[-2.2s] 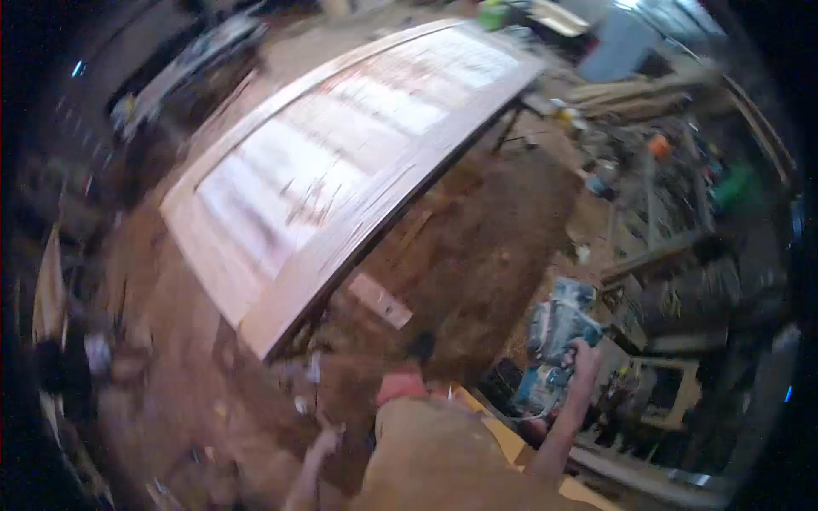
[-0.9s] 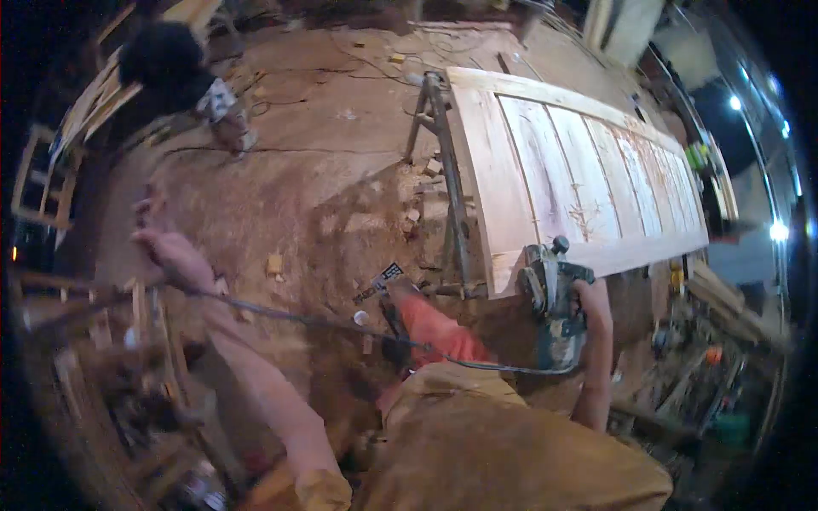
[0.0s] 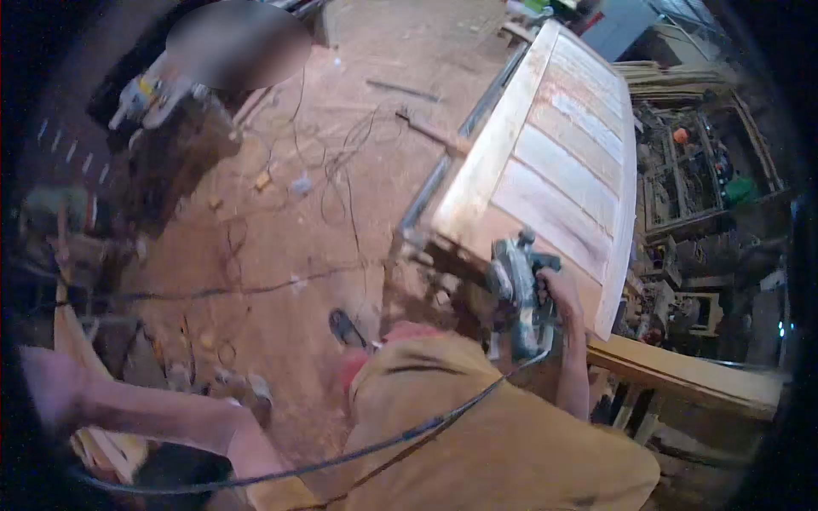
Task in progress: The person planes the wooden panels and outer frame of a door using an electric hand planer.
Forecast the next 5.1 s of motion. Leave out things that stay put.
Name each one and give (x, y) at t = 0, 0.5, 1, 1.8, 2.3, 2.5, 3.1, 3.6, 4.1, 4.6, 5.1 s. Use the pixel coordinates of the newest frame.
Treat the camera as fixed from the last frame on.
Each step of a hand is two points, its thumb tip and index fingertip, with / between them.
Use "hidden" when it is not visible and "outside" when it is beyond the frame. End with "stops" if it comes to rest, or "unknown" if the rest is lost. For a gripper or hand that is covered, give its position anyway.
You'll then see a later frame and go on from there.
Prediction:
teal electric hand planer: (525, 291) (488, 244) (455, 104) (520, 20) (532, 12) (529, 18) (514, 0) (482, 10) (467, 36) (472, 42) (475, 37)
black power cord: (320, 465) (232, 173) (298, 24) outside outside outside outside (473, 2) (478, 25) stops
right hand: (541, 272)/(543, 280) (513, 224)/(514, 229) (479, 105)/(478, 105) (530, 22)/(529, 21) (541, 14)/(540, 13) (538, 20)/(536, 19) (518, 1)/(518, 2) (481, 8)/(481, 12) (470, 35)/(470, 39) (476, 40)/(474, 43) (479, 36)/(478, 40)

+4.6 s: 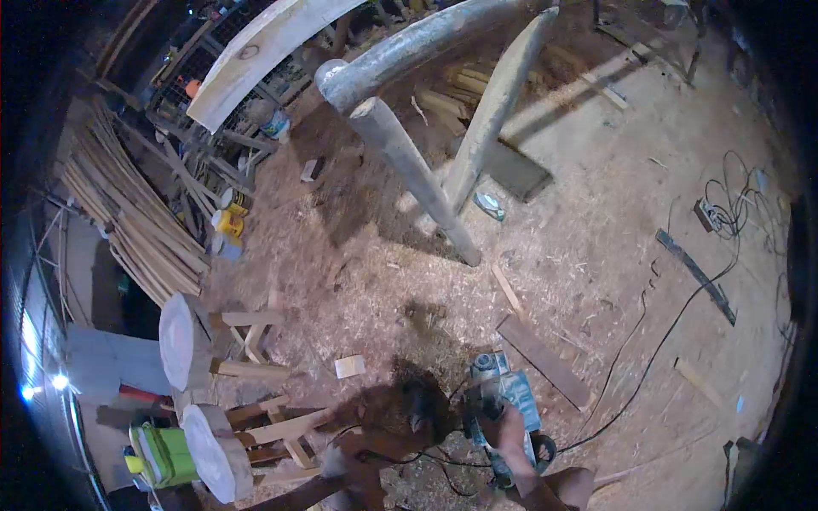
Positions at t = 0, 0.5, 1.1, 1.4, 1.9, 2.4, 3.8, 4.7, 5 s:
teal electric hand planer: (501, 409) (498, 413) hidden outside outside outside (234, 18) (200, 2) (206, 7)
black power cord: (428, 457) (425, 459) (336, 481) (240, 412) (280, 352) (177, 236) (196, 47) hidden (79, 140)
left hand: (383, 445)/(377, 443) (374, 434)/(370, 436) (263, 467)/(266, 476) (222, 403)/(228, 417) (221, 367)/(233, 385) (134, 243)/(139, 271) (124, 140)/(126, 156) (125, 41)/(158, 37) (121, 117)/(139, 120)

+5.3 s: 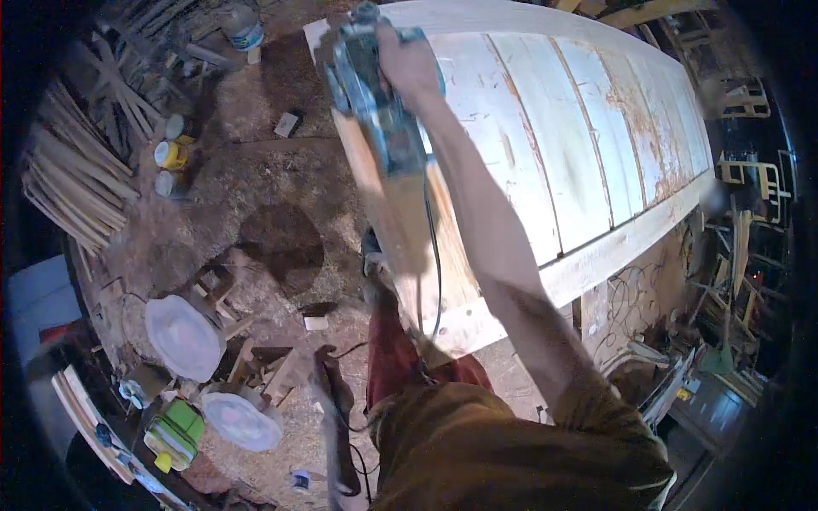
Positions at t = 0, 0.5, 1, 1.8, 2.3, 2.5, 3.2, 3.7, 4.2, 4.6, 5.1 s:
teal electric hand planer: (377, 83) (381, 145) (467, 385) (365, 170) (322, 52) (354, 132) (477, 356) (386, 112) (441, 269) (473, 373) (442, 306)
black power cord: (437, 313) (364, 408) (400, 496) (430, 361) (323, 265) (320, 333) (381, 440) (445, 332) (419, 420) (397, 484) (392, 389)
left hand: (325, 353)/(331, 348) (284, 339)/(291, 325) (458, 400)/(470, 375) (330, 367)/(328, 346) (291, 317)/(289, 302) (269, 325)/(276, 316) (331, 406)/(326, 372) (290, 355)/(293, 334) unknown
right hand: (381, 23)/(384, 60) (391, 83)/(401, 104) (466, 420)/(465, 402) (365, 124)/(380, 138) outside/(333, 14) (345, 57)/(366, 81) (496, 385)/(493, 372) (401, 55)/(403, 92) unknown

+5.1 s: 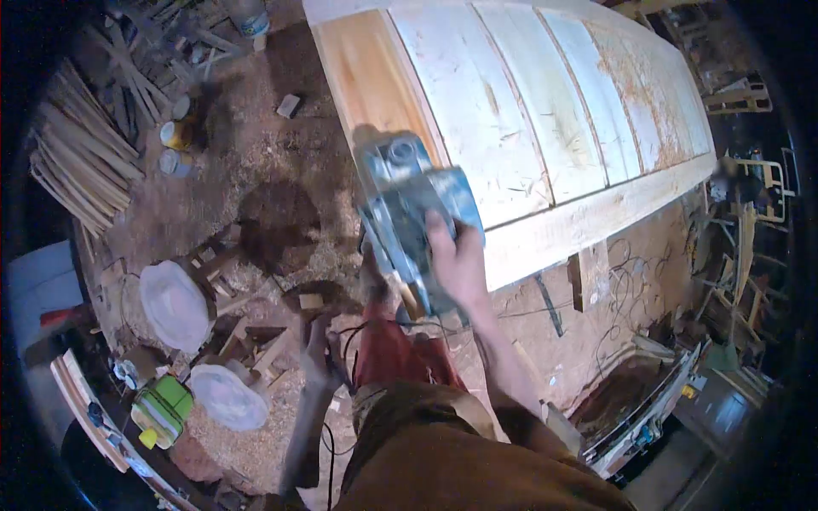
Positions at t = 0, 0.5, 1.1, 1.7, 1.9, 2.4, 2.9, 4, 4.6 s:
teal electric hand planer: (415, 220) (332, 13) (429, 323) (389, 241) (343, 119) (317, 13) (467, 264) outside (444, 209)
black power cord: (364, 327) (407, 235) (369, 395) (316, 383) (408, 302) (347, 180) (410, 340) (378, 187) (322, 372)
left hand: (334, 328)/(328, 308) (280, 276)/(282, 262) (407, 329)/(412, 284) (311, 326)/(302, 296) (277, 295)/(270, 272) (266, 228)/(264, 208) (453, 275)/(463, 232) (282, 228)/(291, 220) (285, 267)/(295, 243)
right hand: (430, 212)/(429, 217) outside (444, 342)/(442, 331) (400, 235)/(405, 241) (349, 79)/(362, 91) outside (480, 291)/(477, 291) outside (463, 198)/(455, 210)

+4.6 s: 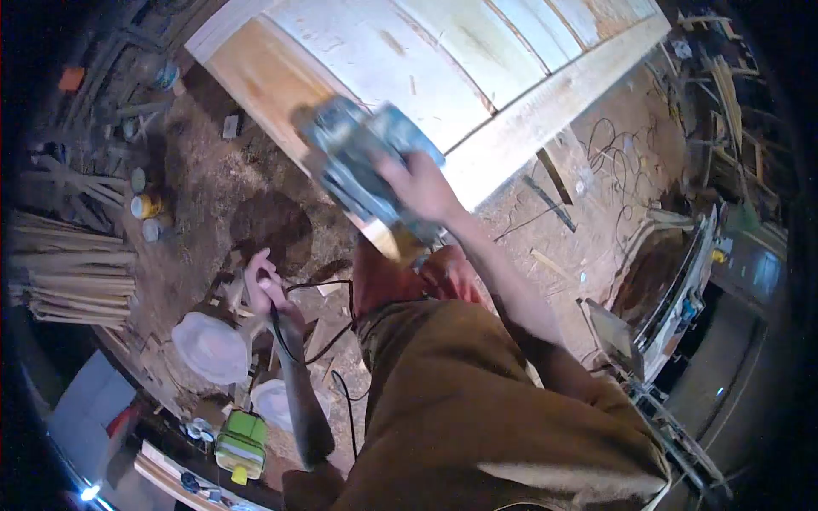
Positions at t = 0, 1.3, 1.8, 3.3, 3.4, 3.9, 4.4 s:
teal electric hand planer: (371, 166) (558, 340) (580, 334) (397, 401) (381, 388) (347, 291) (345, 267)
black power cord: (326, 347) (492, 340) (505, 322) (333, 273) (312, 261) (307, 220) (293, 208)
left hand: (260, 275)/(263, 252) (423, 286)/(423, 257) (463, 268)/(460, 240) (275, 148)/(337, 135) (278, 147)/(335, 135) (290, 166)/(335, 137) (296, 178)/(344, 128)
right hand: (377, 151)/(386, 161) (576, 335)/(568, 337) (607, 330)/(597, 328) (414, 409)/(414, 407) (392, 396)/(395, 397) (351, 295)/(357, 300) (345, 267)/(351, 271)

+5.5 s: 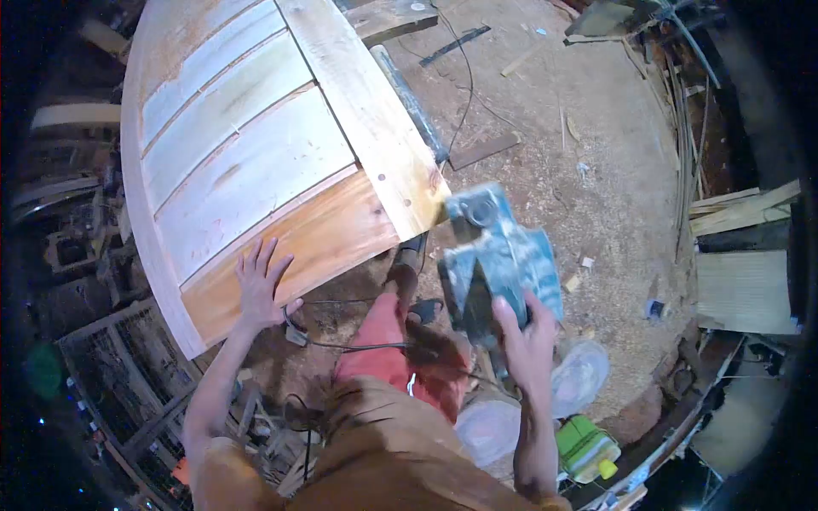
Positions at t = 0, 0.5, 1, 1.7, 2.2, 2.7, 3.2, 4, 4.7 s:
teal electric hand planer: (496, 266) (412, 161) (361, 70) (331, 21) outside outside outside outside outside
black power cord: (377, 346) (334, 308) (443, 220) (431, 180) (430, 131) (371, 50) (354, 36) (326, 24) outside
left hand: (303, 296)/(289, 253) (304, 290)/(289, 253) (300, 280)/(287, 249) (430, 280)/(425, 247) (534, 183)/(539, 187) (411, 66)/(395, 63) (360, 77)/(351, 81) (368, 52)/(348, 60) outside
right hand: (498, 296)/(511, 290) (415, 161)/(428, 174) (355, 45)/(376, 71) outside/(340, 5) outside outside outside outside outside

